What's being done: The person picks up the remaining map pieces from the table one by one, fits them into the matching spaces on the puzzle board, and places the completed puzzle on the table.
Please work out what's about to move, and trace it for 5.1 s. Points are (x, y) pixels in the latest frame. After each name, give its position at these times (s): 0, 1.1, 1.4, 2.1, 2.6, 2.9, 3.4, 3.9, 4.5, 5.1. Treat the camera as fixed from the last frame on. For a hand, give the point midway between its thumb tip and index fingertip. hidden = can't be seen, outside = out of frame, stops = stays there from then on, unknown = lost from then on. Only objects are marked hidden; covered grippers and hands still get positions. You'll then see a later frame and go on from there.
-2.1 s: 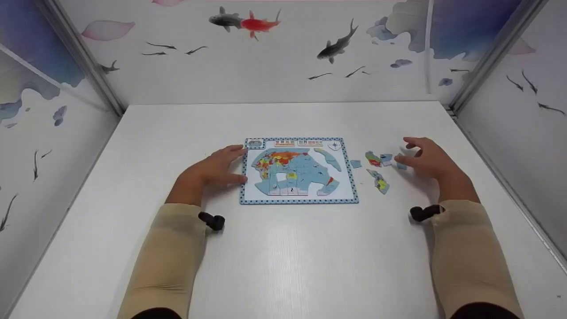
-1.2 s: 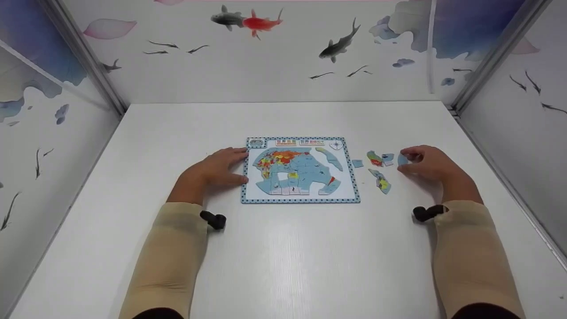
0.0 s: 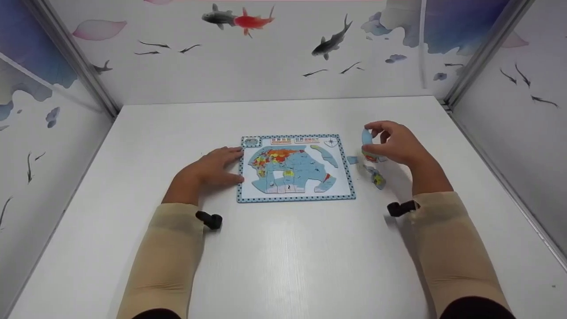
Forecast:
curved light blue ocean puzzle piece: (367, 138) (321, 142) (309, 142) (274, 151) (256, 155) (253, 160) (251, 169) stops
right hand: (367, 140) (322, 145) (311, 146) (275, 153) (257, 157) (254, 162) (253, 170) (253, 173) stops

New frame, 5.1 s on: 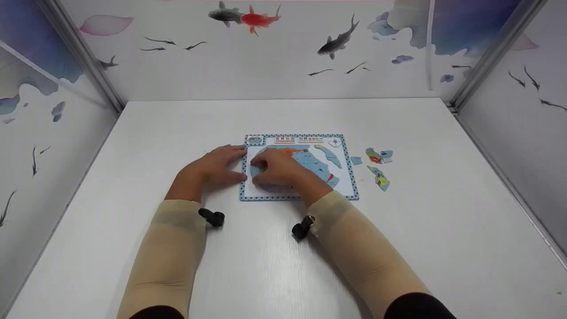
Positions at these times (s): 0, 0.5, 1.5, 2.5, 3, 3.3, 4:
right hand: (256, 173) (256, 172) (278, 151) (361, 135) (383, 143) (388, 148) (388, 156)

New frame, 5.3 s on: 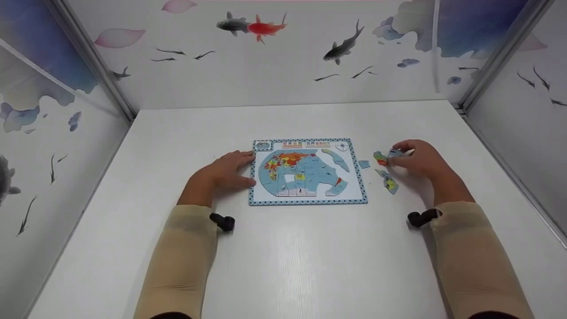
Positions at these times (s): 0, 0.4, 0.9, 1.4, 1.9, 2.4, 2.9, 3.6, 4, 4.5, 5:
blue puzzle piece with dark marking: (395, 154) (389, 149) (370, 147) (343, 157) (326, 162) (325, 175) (324, 184) stops
right hand: (393, 157) (385, 152) (366, 150) (340, 160) (324, 166) (323, 180) (322, 191) (320, 192) (320, 192) (321, 193) (344, 170)

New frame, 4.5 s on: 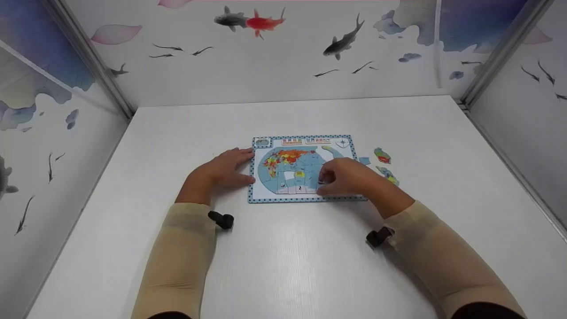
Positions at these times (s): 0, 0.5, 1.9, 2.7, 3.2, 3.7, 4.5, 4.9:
long yellow-green and blue puzzle piece: (389, 176) (389, 176) (389, 176) (388, 176) (383, 173) (371, 166) (346, 157) (342, 162)
right hand: (321, 190) (344, 167) (394, 176) (390, 181) (385, 178) (373, 171) (350, 162) (345, 166)

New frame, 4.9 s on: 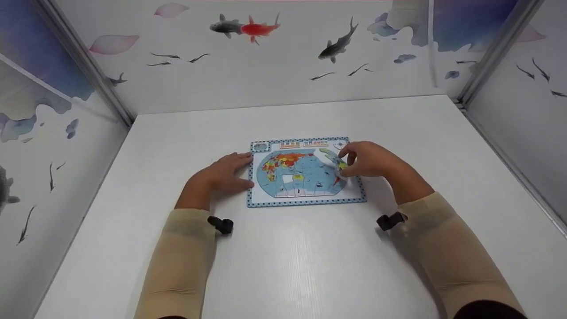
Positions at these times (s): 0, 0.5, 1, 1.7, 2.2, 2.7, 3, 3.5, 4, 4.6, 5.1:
small square blue puzzle piece: (362, 162) (362, 162) (362, 162) (362, 162) (362, 162) (362, 162) (362, 162) (362, 162) (361, 163) (352, 155) (320, 147)
right hand: (343, 168) (342, 172) (341, 174) (341, 173) (341, 172) (360, 155) (372, 150) (365, 160) (365, 164) (355, 157) (325, 150)

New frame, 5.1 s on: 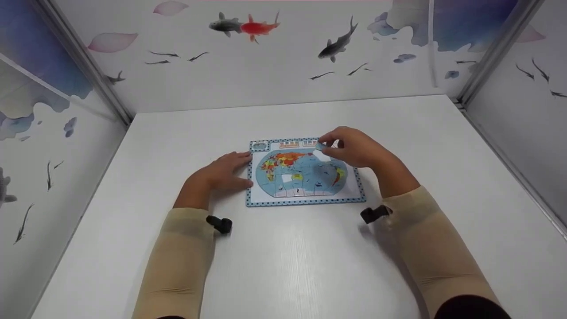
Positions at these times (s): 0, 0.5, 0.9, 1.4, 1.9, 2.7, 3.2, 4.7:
small square blue puzzle piece: (320, 146) (281, 156) (281, 161) (284, 174) (286, 177) stops
right hand: (324, 149) (286, 157) (287, 163) (292, 176) (292, 178) (291, 178) (301, 161) (380, 153)

